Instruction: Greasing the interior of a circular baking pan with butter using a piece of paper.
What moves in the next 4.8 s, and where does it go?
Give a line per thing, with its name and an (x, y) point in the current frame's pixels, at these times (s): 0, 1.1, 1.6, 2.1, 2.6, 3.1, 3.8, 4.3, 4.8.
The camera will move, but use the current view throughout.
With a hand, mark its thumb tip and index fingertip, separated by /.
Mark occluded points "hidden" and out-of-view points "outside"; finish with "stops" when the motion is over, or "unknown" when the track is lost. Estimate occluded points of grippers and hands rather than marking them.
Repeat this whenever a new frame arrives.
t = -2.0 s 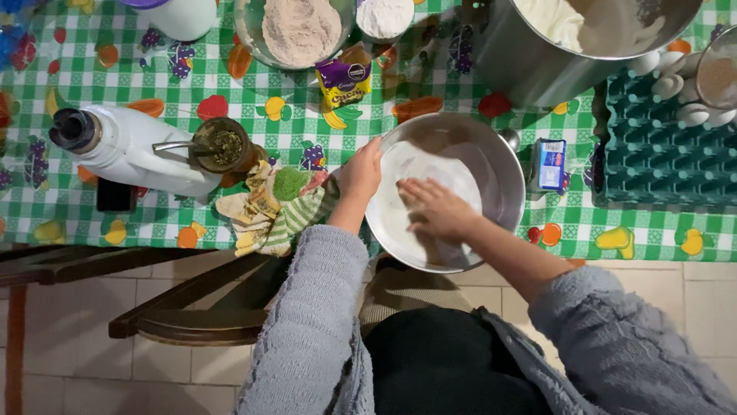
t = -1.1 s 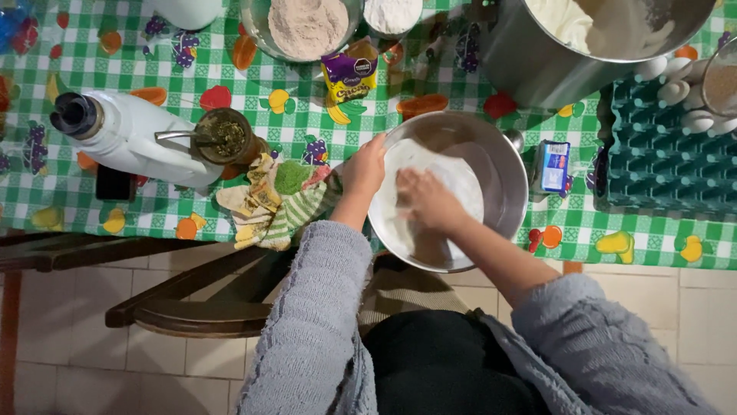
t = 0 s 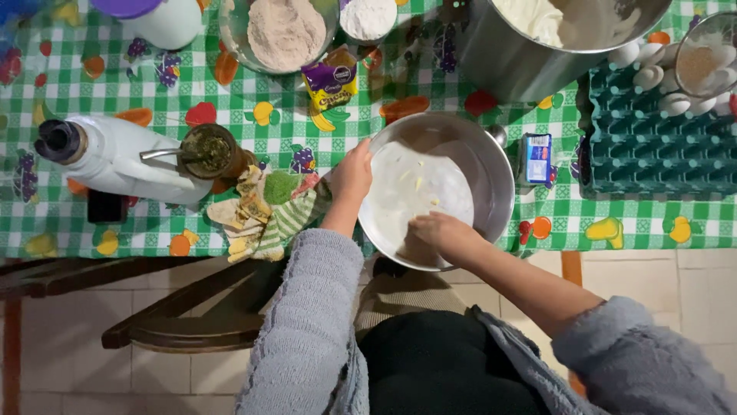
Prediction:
round metal baking pan: (435, 191) (436, 191) (435, 192) (436, 191) (435, 193) (435, 193) (438, 192) (437, 193) (439, 149)
small piece of butter: hidden hidden (422, 209) (420, 205) (418, 200) (427, 206) (440, 214) (413, 209) (387, 204)
left hand: (370, 156)/(368, 139) (370, 154)/(367, 139) (370, 155)/(367, 139) (369, 155)/(367, 139) (369, 155)/(367, 138) (369, 157)/(367, 140) (371, 155)/(369, 140) (370, 156)/(367, 140) (374, 122)/(379, 95)
right hand: (433, 239)/(415, 231) (404, 229)/(403, 199) (420, 211)/(420, 180) (429, 219)/(416, 191) (418, 204)/(415, 168) (431, 218)/(416, 183) (453, 207)/(437, 191) (441, 241)/(432, 234) (438, 196)/(435, 188)

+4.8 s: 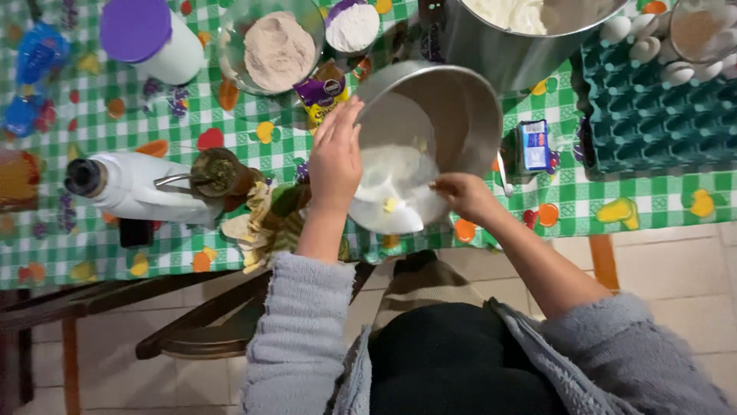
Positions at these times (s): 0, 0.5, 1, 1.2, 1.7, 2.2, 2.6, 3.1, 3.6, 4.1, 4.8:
round metal baking pan: (421, 146) (399, 140) (382, 130) (384, 129) (375, 130) (379, 136) (374, 136) (377, 131) (383, 132) (390, 131) (394, 132)
small piece of butter: (389, 205) (375, 210) (360, 216) (339, 206) (371, 204) (402, 201) hidden hidden hidden hidden hidden
left hand: (356, 128)/(358, 102) (324, 144)/(320, 129) (312, 158)/(307, 140) (319, 156)/(311, 148) (308, 150)/(298, 122) (314, 152)/(310, 126) (310, 155)/(302, 130) (319, 154)/(314, 127) (328, 156)/(329, 127) (331, 159)/(336, 126) (341, 161)/(349, 130)
right hand: (439, 193)/(435, 185) (389, 209)/(386, 206) (362, 214)/(358, 210) (345, 212)/(337, 205) (399, 224)/(382, 203) (409, 216)/(399, 168) (352, 242)/(340, 210) (383, 229)/(361, 200) (391, 217)/(369, 195) (411, 209)/(389, 183) (376, 241)/(363, 205)

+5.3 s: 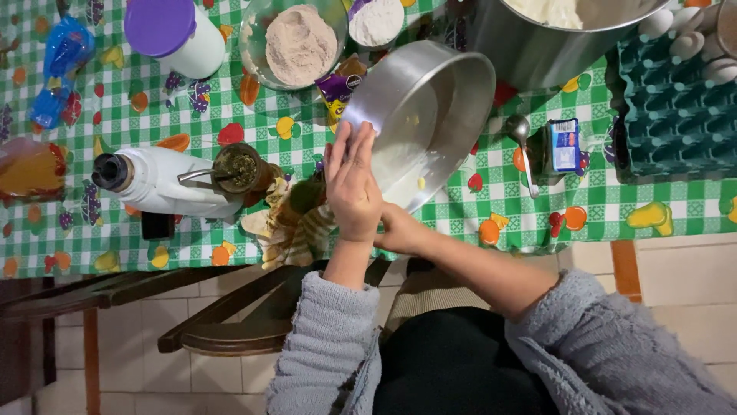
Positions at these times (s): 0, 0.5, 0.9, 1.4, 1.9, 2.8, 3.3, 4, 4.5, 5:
round metal baking pan: (415, 129) (416, 132) (421, 133) (406, 131) (409, 124) (401, 139) (366, 143) (372, 136) (371, 135) (379, 132)
small piece of butter: hidden hidden hidden hidden hidden (382, 217) (403, 211) hidden hidden hidden
left hand: (364, 159)/(372, 130) (362, 164)/(368, 131) (366, 162)/(374, 130) (350, 151)/(355, 122) (386, 169)/(345, 133) (355, 155)/(321, 123) (314, 167)/(284, 148) (314, 157)/(291, 136) (323, 159)/(295, 134) (327, 159)/(302, 133)
right hand: (365, 240)/(356, 215) (371, 252)/(362, 215) (400, 243)/(395, 200) (412, 215)/(396, 189) (369, 232)/(363, 217) (401, 224)/(391, 210) (408, 210)/(412, 200) (408, 187)/(389, 179) (389, 190)/(377, 166) (387, 192)/(380, 155)

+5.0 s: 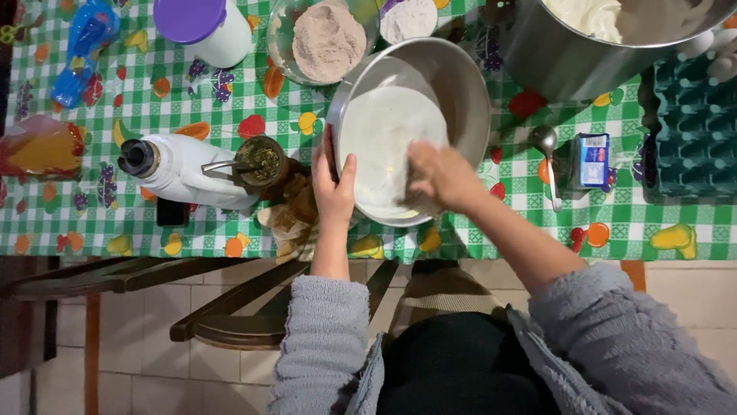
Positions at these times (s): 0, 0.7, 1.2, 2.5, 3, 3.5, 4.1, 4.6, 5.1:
round metal baking pan: (409, 131) (422, 129) (381, 122) (393, 123) (393, 121) (394, 123) (407, 126) (405, 128) (401, 129)
small piece of butter: hidden hidden (425, 200) (396, 201) (367, 207) hidden hidden hidden hidden
left hand: (354, 156)/(330, 128) (358, 158)/(336, 127) (327, 150)/(302, 127) (339, 153)/(315, 129) (340, 154)/(315, 137) (344, 152)/(316, 127) (356, 153)/(319, 123) (351, 152)/(324, 126) (346, 152)/(318, 129)
right hand: (408, 193)/(403, 154) (382, 221)/(366, 200) (442, 198)/(430, 187) (406, 232)/(398, 195) (382, 239)/(369, 208) (413, 212)/(416, 157) (447, 204)/(440, 180) (439, 208)/(444, 168) (377, 246)/(368, 205)

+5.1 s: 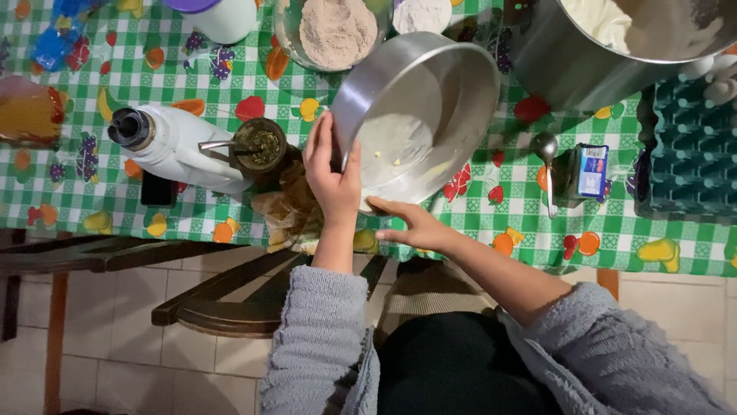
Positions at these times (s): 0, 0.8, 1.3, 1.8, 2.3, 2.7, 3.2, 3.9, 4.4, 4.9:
right hand: (377, 240)/(370, 198) (414, 231)/(419, 191) (392, 242)/(374, 190) (379, 252)/(382, 201) (435, 224)/(429, 176) (375, 253)/(364, 199) (405, 187)/(418, 149) (384, 185)/(386, 152) (408, 192)/(407, 170) (384, 188)/(365, 178)

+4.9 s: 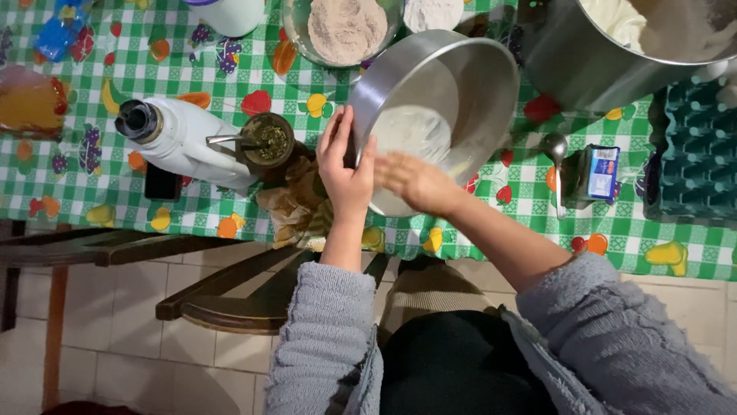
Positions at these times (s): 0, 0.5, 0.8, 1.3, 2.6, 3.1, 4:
round metal baking pan: (432, 121) (439, 134) (441, 146) (439, 141) (457, 165) (434, 130) (446, 142)
left hand: (373, 137)/(349, 109) (366, 138)/(351, 113) (367, 139)/(355, 116) (366, 135)/(355, 116) (376, 143)/(373, 126) (366, 137)/(347, 108) (379, 138)/(363, 110)
right hand: (392, 186)/(373, 175) (391, 204)/(372, 192) (420, 129)/(424, 108) (427, 163)/(415, 133) (399, 182)/(381, 168) (469, 174)/(469, 142) (415, 209)/(387, 197)

